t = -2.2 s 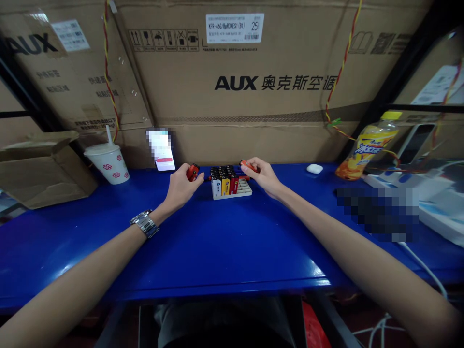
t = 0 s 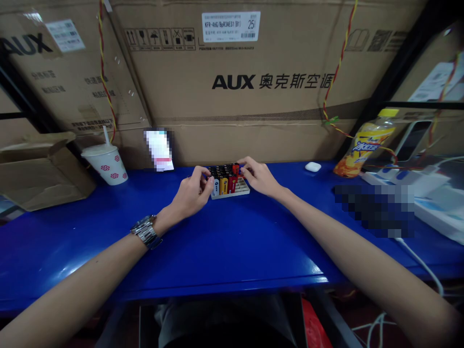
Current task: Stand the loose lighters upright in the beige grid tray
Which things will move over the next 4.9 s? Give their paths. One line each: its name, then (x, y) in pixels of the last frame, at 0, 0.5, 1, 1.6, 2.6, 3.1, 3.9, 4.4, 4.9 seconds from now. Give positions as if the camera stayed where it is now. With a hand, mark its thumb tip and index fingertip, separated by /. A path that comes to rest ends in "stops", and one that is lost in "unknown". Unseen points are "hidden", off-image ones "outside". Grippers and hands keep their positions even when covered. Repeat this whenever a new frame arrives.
orange lighter: hidden (246, 178) (253, 177) (209, 174) (204, 178) (202, 182) (194, 181) (195, 182) (200, 180)
orange lighter: hidden hidden hidden hidden (259, 178) (256, 161) (260, 164) (256, 165) (239, 171)
left hand: (212, 180)/(210, 178) (213, 180)/(212, 180) (214, 182)/(213, 182) (212, 174)/(213, 175) (207, 169)/(210, 174) (204, 164)/(208, 185) (192, 168)/(197, 187) (191, 162)/(203, 186) (196, 164)/(206, 187)
right hand: (242, 170)/(237, 166) (247, 176)/(242, 174) (257, 181)/(253, 176) (225, 177)/(223, 173) (263, 179)/(258, 177) (252, 165)/(253, 166) (264, 150)/(262, 165) (259, 148)/(254, 167) (239, 168)/(238, 170)

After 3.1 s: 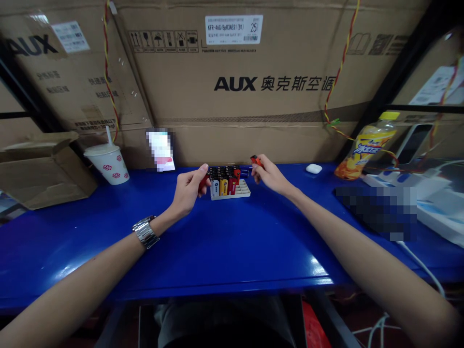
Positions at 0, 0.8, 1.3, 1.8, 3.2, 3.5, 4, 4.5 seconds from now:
orange lighter: (203, 183) (195, 182) (197, 182) (202, 181) (245, 166) (243, 179) (239, 182) (239, 183)
orange lighter: (257, 162) (261, 165) (257, 167) (240, 172) (238, 179) hidden hidden hidden
left hand: (206, 165)/(210, 186) (194, 169)/(199, 187) (193, 163)/(204, 186) (198, 165)/(207, 187) (215, 182)/(217, 173) (210, 179)/(211, 174) (210, 179)/(212, 175) (201, 178)/(206, 173)
right hand: (253, 166)/(254, 167) (265, 151)/(263, 166) (260, 149)/(255, 168) (240, 169)/(239, 171) (253, 156)/(255, 164) (244, 169)/(247, 172) (241, 177)/(242, 171) (241, 179)/(238, 173)

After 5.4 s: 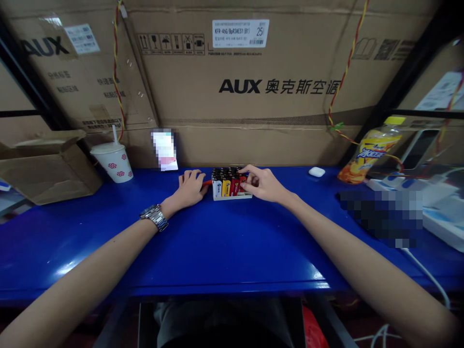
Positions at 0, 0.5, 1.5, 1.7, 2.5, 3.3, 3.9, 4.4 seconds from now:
orange lighter: (207, 184) (198, 170) (191, 176) (191, 176) (202, 174) (246, 179) (238, 183) (239, 184)
blue lighter: hidden hidden hidden hidden hidden (191, 182) (196, 182) (200, 177)
left hand: (207, 185)/(206, 180) (197, 178)/(196, 171) (191, 164)/(189, 177) (190, 165)/(189, 175) (203, 163)/(205, 176) (186, 180)/(193, 173) (194, 184)/(198, 178) (197, 177)/(202, 177)
right hand: (243, 184)/(239, 175) (242, 195)/(239, 169) (238, 194)/(236, 167) (237, 193)/(236, 167) (237, 186)/(238, 164) (251, 173)/(254, 178) (244, 177)/(240, 171) (249, 179)/(252, 178)

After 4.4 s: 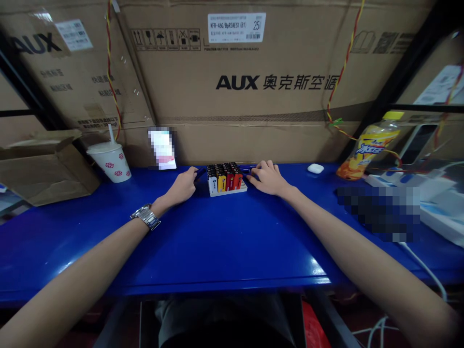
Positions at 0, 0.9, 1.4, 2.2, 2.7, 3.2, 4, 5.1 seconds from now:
blue lighter: (252, 173) (258, 167) (263, 166) (262, 166) (253, 168) (242, 168) hidden hidden
blue lighter: (199, 175) (189, 172) (194, 171) (190, 169) (190, 170) (194, 170) (217, 182) (242, 170)
left hand: (195, 176)/(200, 176) (202, 165)/(193, 179) (202, 171)/(193, 178) (202, 170)/(191, 175) (200, 171)/(191, 175) (202, 172)/(194, 176) (221, 184)/(220, 180) (213, 196)/(208, 167)
right hand: (247, 176)/(250, 175) (253, 162)/(256, 170) (253, 165)/(261, 172) (250, 163)/(260, 172) (246, 164)/(245, 168) (243, 168)/(243, 174) (221, 178)/(227, 181) (247, 169)/(241, 163)

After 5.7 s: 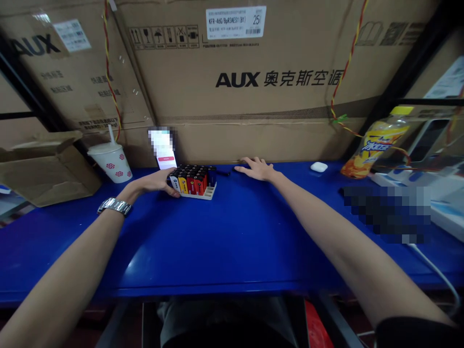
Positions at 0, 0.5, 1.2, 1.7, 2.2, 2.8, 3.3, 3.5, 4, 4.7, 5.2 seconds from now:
beige grid tray: (195, 192) (195, 192) (215, 184) stops
blue lighter: hidden (228, 177) (249, 166) (259, 165) (246, 168) (256, 163) (254, 170) (257, 170) stops
blue lighter: hidden hidden hidden hidden hidden (230, 194) (211, 187) (211, 185) (211, 190) stops
left hand: (180, 194)/(188, 176) (179, 193)/(186, 179) (205, 187)/(198, 162) (222, 191)/(225, 184) (232, 204)/(231, 201) (231, 198)/(229, 196) (212, 164)/(210, 175) (211, 164)/(211, 177) (217, 175)/(213, 188) (211, 181)/(213, 180) (205, 166)/(215, 174)
right hand: (235, 167)/(241, 161) (223, 180)/(220, 176) (246, 171)/(246, 165) (254, 167)/(256, 165) (245, 171)/(246, 170) (249, 165)/(250, 163) (255, 155)/(247, 163) (257, 154)/(250, 169) (250, 163)/(264, 176) (248, 170)/(264, 177) (244, 167)/(259, 177)

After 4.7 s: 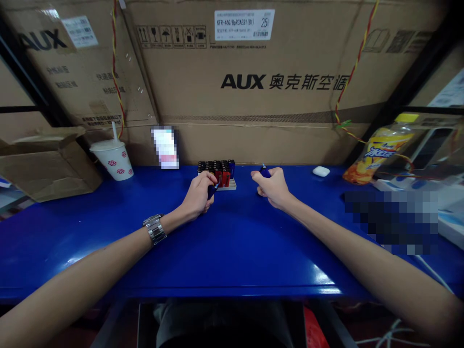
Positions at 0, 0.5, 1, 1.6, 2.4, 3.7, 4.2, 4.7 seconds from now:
blue lighter: (265, 173) (262, 172) (247, 169) (236, 173) hidden hidden hidden hidden
blue lighter: (212, 190) (212, 190) (215, 191) (221, 187) (228, 176) (233, 177) stops
blue lighter: (258, 190) (258, 190) (258, 190) (258, 190) (258, 190) (258, 190) (258, 177) (259, 174)
left hand: (213, 182)/(216, 181) (208, 167)/(218, 175) (223, 174)/(224, 187) (230, 190)/(226, 183) (224, 178)/(217, 177) (216, 175)/(215, 178) (218, 177)/(217, 180) (219, 178)/(219, 182)
right hand: (251, 172)/(267, 180) (247, 168)/(262, 179) (240, 166)/(251, 172) (235, 169)/(238, 177) (234, 169)/(236, 174) (267, 183)/(253, 178) (255, 182)/(254, 178) (252, 174)/(252, 174)

